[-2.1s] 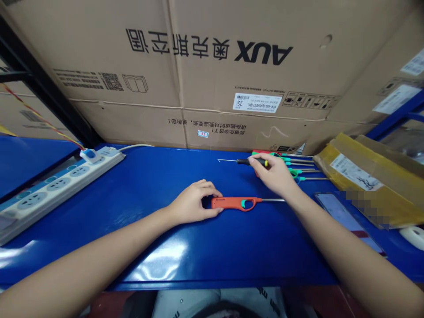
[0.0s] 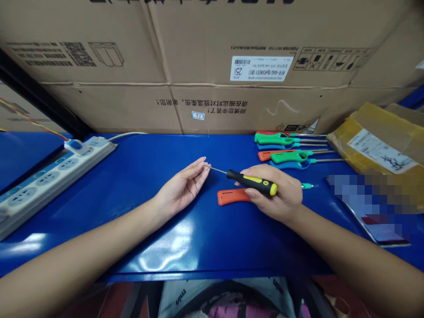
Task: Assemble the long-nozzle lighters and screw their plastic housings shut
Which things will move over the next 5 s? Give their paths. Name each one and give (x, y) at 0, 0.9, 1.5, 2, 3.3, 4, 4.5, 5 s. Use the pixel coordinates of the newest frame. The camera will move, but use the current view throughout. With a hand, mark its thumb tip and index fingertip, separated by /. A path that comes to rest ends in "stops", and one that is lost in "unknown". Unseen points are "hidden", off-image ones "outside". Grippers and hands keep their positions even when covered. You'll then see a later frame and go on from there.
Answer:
black and yellow screwdriver: (242, 179) (244, 169) (243, 169) (273, 152) (256, 179) stops
left hand: (200, 167)/(203, 155) (202, 168)/(202, 156) (202, 168)/(204, 158) (212, 180)/(217, 173) (228, 212)/(229, 198) stops
right hand: (244, 188)/(242, 177) (246, 171)/(248, 164) (247, 175)/(245, 164) (291, 136)/(280, 142) (255, 170)/(255, 173) (252, 172)/(253, 172) stops

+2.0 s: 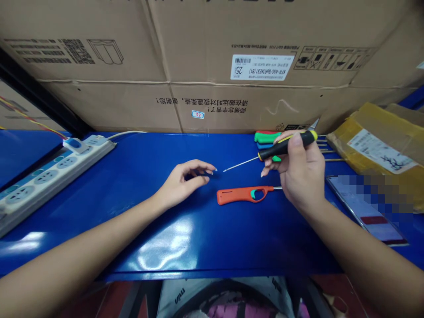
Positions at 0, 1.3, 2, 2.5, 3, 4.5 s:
black and yellow screwdriver: (273, 151) (256, 178) (254, 178) (254, 178) (254, 178) (239, 177)
left hand: (212, 179)/(216, 172) (228, 211)/(228, 197) stops
right hand: (292, 135)/(280, 141) (255, 169)/(255, 172) (252, 171)/(253, 171) (253, 171)/(253, 172) (252, 172)/(252, 173) (236, 174)/(232, 157)

